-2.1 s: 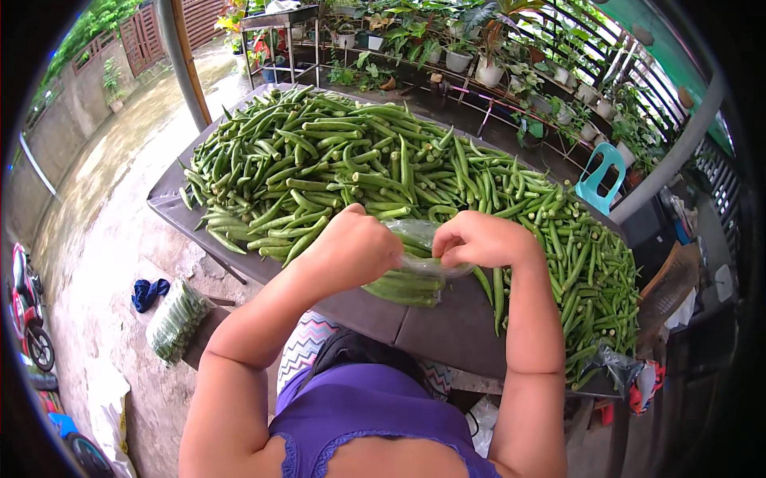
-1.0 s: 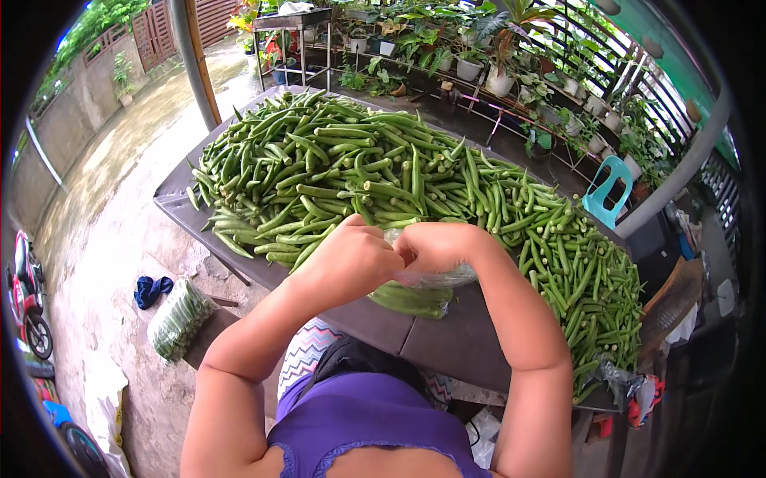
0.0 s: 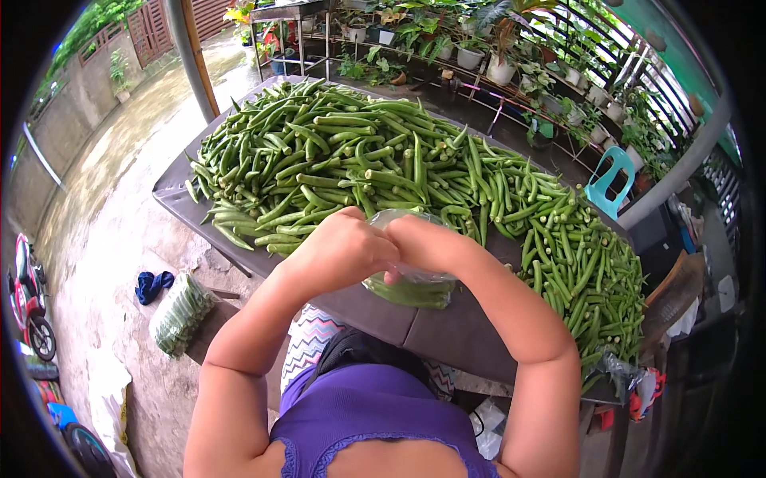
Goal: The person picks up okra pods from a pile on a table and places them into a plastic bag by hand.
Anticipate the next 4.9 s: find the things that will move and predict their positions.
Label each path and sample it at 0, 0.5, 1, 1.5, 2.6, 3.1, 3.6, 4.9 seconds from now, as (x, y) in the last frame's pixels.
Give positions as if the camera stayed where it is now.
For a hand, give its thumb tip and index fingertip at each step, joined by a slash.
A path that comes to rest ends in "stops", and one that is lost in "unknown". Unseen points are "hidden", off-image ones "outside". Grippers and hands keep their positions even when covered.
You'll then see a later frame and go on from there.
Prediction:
clear plastic bag of okra: (410, 270) (409, 268) (407, 266) (411, 265) (414, 254) (417, 262) (438, 246) (473, 291)
left hand: (389, 270)/(386, 268) (394, 272)/(396, 262) (372, 285)/(374, 275) (373, 275)/(366, 275) (392, 215)/(405, 212) (411, 213)/(419, 206) (425, 261)/(390, 212) (420, 257)/(426, 256)
right hand: (391, 277)/(387, 270) (416, 271)/(410, 265) (446, 272)/(442, 270) (452, 275)/(447, 274) (442, 243)/(456, 220) (405, 236)/(438, 204) (469, 207)/(466, 207) (529, 260)/(516, 265)

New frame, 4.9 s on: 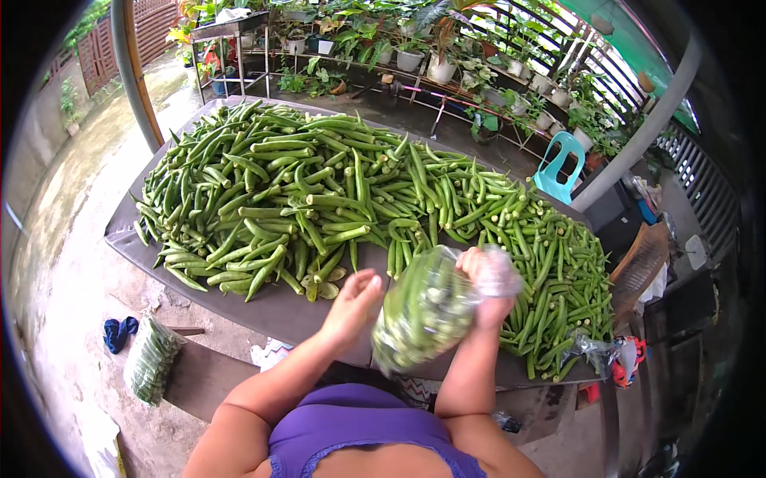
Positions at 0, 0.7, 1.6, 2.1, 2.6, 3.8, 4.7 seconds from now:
clear plastic bag of okra: (431, 308) (390, 276) (395, 277) (396, 281) (407, 276) (393, 271) (398, 272)
green okra pod: hidden hidden hidden (466, 232) (457, 236) (399, 254) (397, 248)
left hand: (374, 277)/(380, 274) (346, 241)/(356, 244) (345, 248)/(354, 247) (353, 276)/(353, 261) (347, 279)/(371, 251) (354, 276)/(388, 234) (342, 275)/(376, 238)
right hand: (485, 270)/(472, 277) (416, 271)/(437, 246) (459, 253)/(460, 281) (449, 262)/(446, 280) (463, 217)/(467, 232) (431, 271)/(435, 258) (411, 274)/(403, 262)

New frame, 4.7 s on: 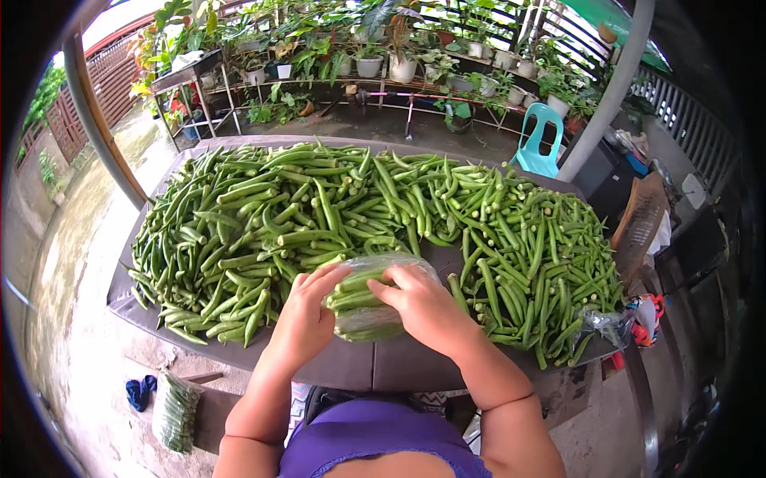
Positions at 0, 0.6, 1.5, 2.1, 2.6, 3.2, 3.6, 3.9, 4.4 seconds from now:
green okra pod: hidden (430, 221) (358, 283) hidden hidden hidden hidden hidden hidden
long green okra pod: hidden hidden hidden (390, 180) (392, 205) (374, 278) (415, 262) (451, 260) (403, 276)
left hand: (319, 313)/(344, 270) (320, 320)/(344, 276) (324, 317)/(349, 271) (331, 327)/(359, 280) (328, 325)/(355, 278) (328, 312)/(350, 264) stops
right hand: (388, 297)/(378, 287) (424, 232)/(428, 232) (384, 293)/(378, 289) (394, 190)/(398, 186) (401, 215)/(404, 211) (403, 288)/(399, 272) (455, 251)/(446, 239) (493, 229)/(465, 239) (431, 280)/(418, 251)

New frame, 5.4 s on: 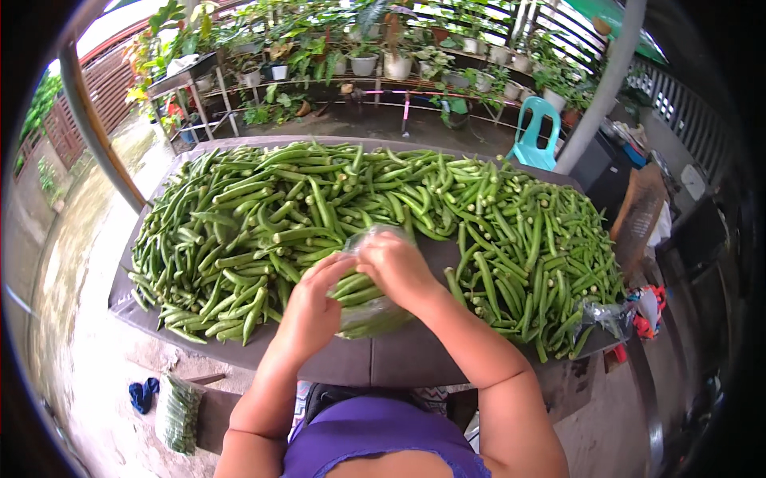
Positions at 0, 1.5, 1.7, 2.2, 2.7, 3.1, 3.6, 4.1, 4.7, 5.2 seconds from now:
clear plastic bag of okra: (373, 290) (354, 289) (349, 290) (355, 288) (360, 285) (359, 286) (360, 288) (359, 287) (360, 289) (355, 292)
slender green okra pod: hidden hidden hidden hidden (463, 227) (443, 237) (432, 252) (431, 268) stops
green okra pod: hidden hidden hidden hidden hidden hidden hidden (415, 202) (442, 241) (448, 252)
left hand: (324, 303)/(351, 259) (335, 307)/(334, 305) (337, 316)/(332, 314) (333, 320)/(330, 317) (342, 318)/(336, 316) (343, 316)/(338, 315) (341, 326)/(338, 326) (340, 329)/(340, 329) (342, 334)/(337, 332) (338, 336)/(337, 333)
right hand: (362, 267)/(364, 260) (374, 291)/(356, 280) (357, 274)/(339, 263) (428, 243)/(427, 233) (459, 239)/(453, 234) (442, 237)/(430, 235) (426, 274)/(428, 265) (415, 217)/(422, 211) (446, 245)/(445, 253) (409, 205)/(413, 199)

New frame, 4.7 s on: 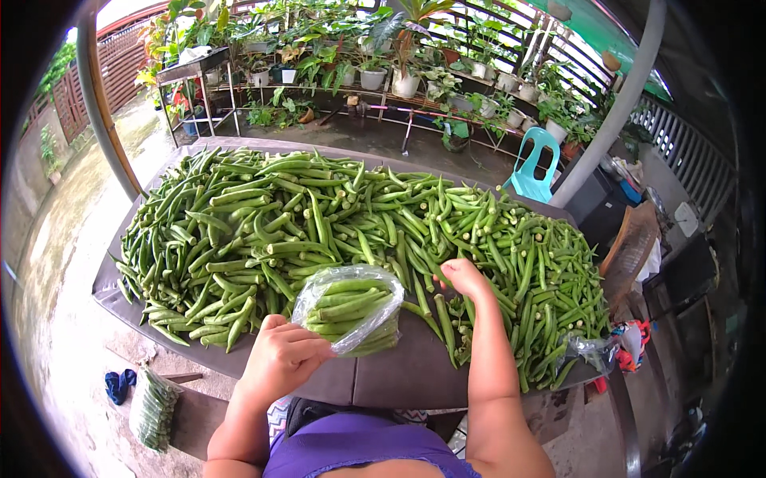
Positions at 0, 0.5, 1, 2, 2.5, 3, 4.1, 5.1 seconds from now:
clear plastic bag of okra: (351, 311) (346, 314) (347, 308) (343, 314) (343, 314) (345, 312) (341, 314) (337, 320)
green okra pod: (433, 266) (439, 278) (446, 292) (446, 292) (446, 292) (446, 292) hidden hidden
green okra pod: hidden (408, 216) (427, 241) (555, 365) (556, 354) hidden hidden hidden
green okra pod: hidden hidden hidden hidden hidden (538, 284) (354, 295) hidden
left hand: (329, 355)/(324, 352) (325, 356)/(325, 353) (326, 346)/(325, 343) (302, 355)/(294, 350) (309, 358)/(300, 353) (316, 353)/(309, 350) (328, 342)/(329, 338) (329, 375)/(331, 368)
right hand: (437, 271)/(436, 279) (404, 227)/(408, 221) (428, 248)/(419, 248) (556, 361)/(560, 362) (554, 351)/(564, 353) (536, 304)/(541, 300) (358, 291)/(363, 278) (329, 212)/(331, 205)

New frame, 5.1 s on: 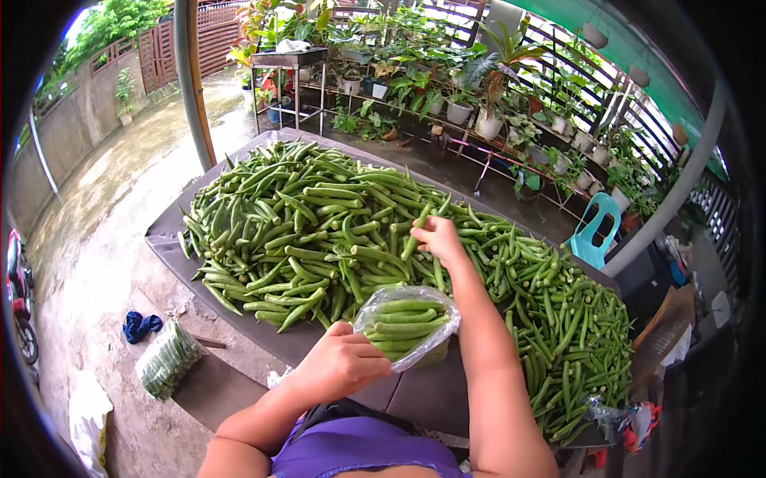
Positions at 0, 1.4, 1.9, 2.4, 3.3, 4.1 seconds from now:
green okra pod: (416, 232) (381, 316) hidden hidden hidden hidden
green okra pod: hidden hidden (484, 328) (483, 306) (399, 319) hidden
left hand: (383, 375)/(388, 369) (371, 332)/(372, 330) (380, 348)/(393, 335) (377, 342)/(396, 336) (375, 347)/(394, 340) (366, 344)/(384, 337)
right hand: (413, 231)/(415, 225) (401, 335)/(395, 330) (445, 287)/(441, 286) (487, 321)/(493, 318) (428, 331)/(425, 327) (570, 400)/(575, 400)

